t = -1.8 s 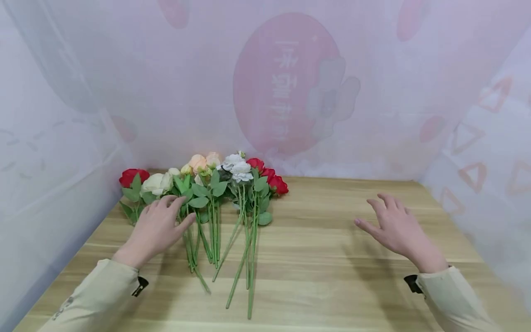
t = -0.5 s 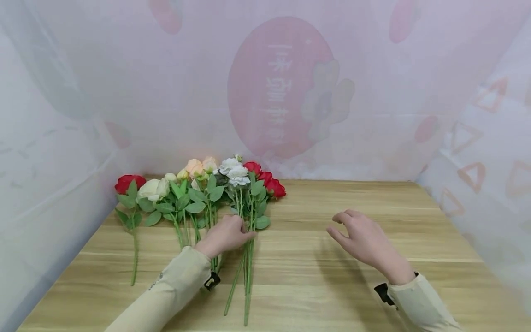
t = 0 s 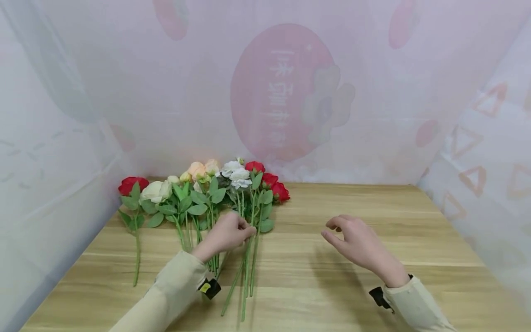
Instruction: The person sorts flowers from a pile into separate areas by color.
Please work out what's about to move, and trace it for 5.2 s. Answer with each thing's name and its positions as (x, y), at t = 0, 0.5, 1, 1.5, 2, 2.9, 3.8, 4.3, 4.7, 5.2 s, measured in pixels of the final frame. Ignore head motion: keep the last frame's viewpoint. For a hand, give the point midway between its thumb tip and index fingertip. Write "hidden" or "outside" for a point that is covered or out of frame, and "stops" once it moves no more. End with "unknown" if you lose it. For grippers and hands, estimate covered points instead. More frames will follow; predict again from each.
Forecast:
red rose with long stem: (250, 231) (268, 213) (283, 213) (286, 219) (358, 213) (442, 233) (440, 235) (435, 235) stops
left hand: (245, 235) (265, 216) (281, 223) (285, 231) (247, 223) (238, 228) (240, 228) (246, 236) stops
right hand: (316, 231) (290, 233) (274, 244) (285, 247) (356, 234) (447, 251) (441, 241) (370, 218) (335, 219) (307, 223)

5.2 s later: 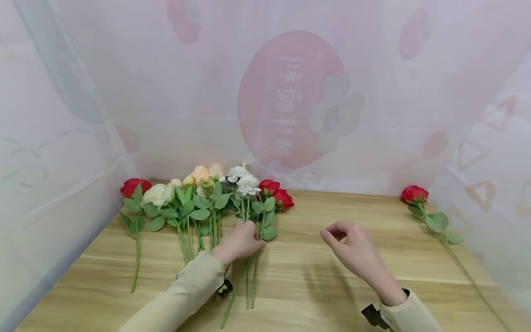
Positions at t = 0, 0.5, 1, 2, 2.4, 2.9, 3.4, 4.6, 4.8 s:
red rose with shorter stem: (261, 236) (266, 220) (284, 204) (298, 203) (301, 210) (307, 219) (362, 211) (422, 236) (430, 240)
left hand: (252, 244) (258, 235) (281, 224) (294, 231) (298, 236) (294, 239) (256, 241) (244, 245) (244, 246)
right hand: (314, 233) (311, 233) (298, 238) (290, 249) (291, 249) (301, 245) (362, 233) unknown

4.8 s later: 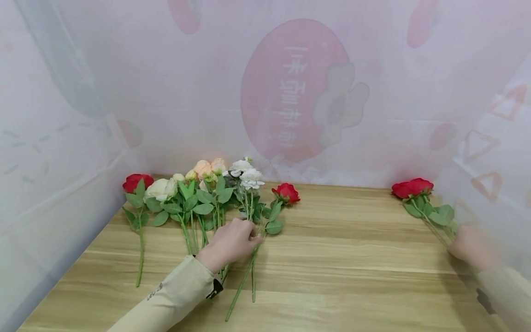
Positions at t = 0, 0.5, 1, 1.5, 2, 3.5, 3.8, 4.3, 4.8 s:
red rose with small bloom: (259, 242) (259, 242) (259, 242) (259, 242) (261, 243) (276, 211) (280, 202) (282, 215) (288, 221)
left hand: (248, 241) (247, 241) (246, 250) (247, 255) (247, 255) (270, 228) (275, 224) (282, 229) (287, 237)
right hand: (448, 245) (426, 231) (355, 226) (317, 238) (316, 239) (305, 246) (290, 252) (277, 250) (289, 262)

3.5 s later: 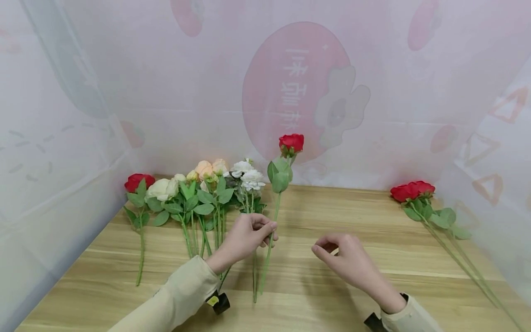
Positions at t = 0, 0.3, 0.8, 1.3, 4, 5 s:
red rose with small bloom: (276, 212) (280, 203) (282, 216) (288, 222) (451, 235) (448, 235)
left hand: (270, 229) (275, 225) (282, 230) (287, 238) (248, 241) (234, 238)
right hand: (304, 247) (290, 253) (277, 251) (289, 263) (458, 249) (324, 233)

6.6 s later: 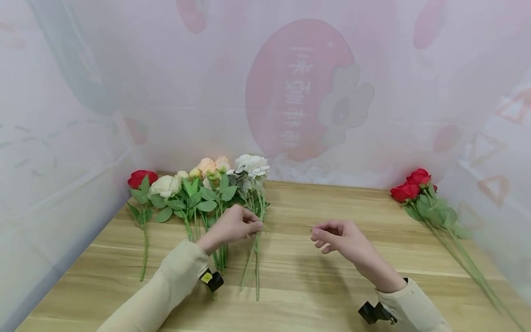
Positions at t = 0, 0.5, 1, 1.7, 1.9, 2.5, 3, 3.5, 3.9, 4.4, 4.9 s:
white flower sprig: (261, 210) (281, 217) (299, 226) (305, 230) (305, 231) (309, 230) (370, 230) (399, 231) (404, 231) stops
left hand: (255, 228) (277, 239) (288, 257) (289, 266) (290, 266) (292, 260) (277, 238) (276, 237) (274, 241) (257, 225) (246, 231)
right hand: (304, 230) (296, 233) (294, 238) (293, 243) (293, 244) (299, 241) (359, 235) (395, 236) (399, 231) (384, 221) (340, 226)

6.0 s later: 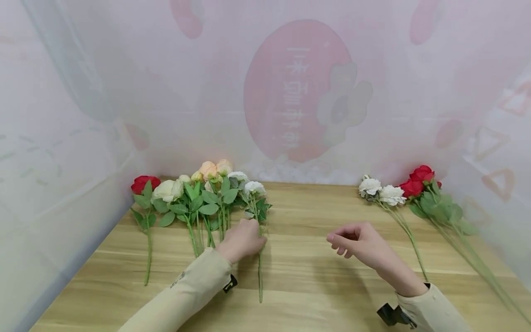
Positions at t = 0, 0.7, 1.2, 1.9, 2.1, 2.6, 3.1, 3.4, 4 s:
leafy white flower sprig: (258, 234) (258, 234) (268, 229) (301, 226) (308, 226) (314, 227) (316, 226) (316, 226) (382, 218)
left hand: (253, 240) (254, 241) (263, 239) (299, 242) (304, 248) (310, 252) (310, 253) (313, 254) (258, 236)
right hand: (321, 238) (318, 243) (312, 247) (307, 238) (307, 238) (307, 247) (305, 242) (308, 242) (370, 220)

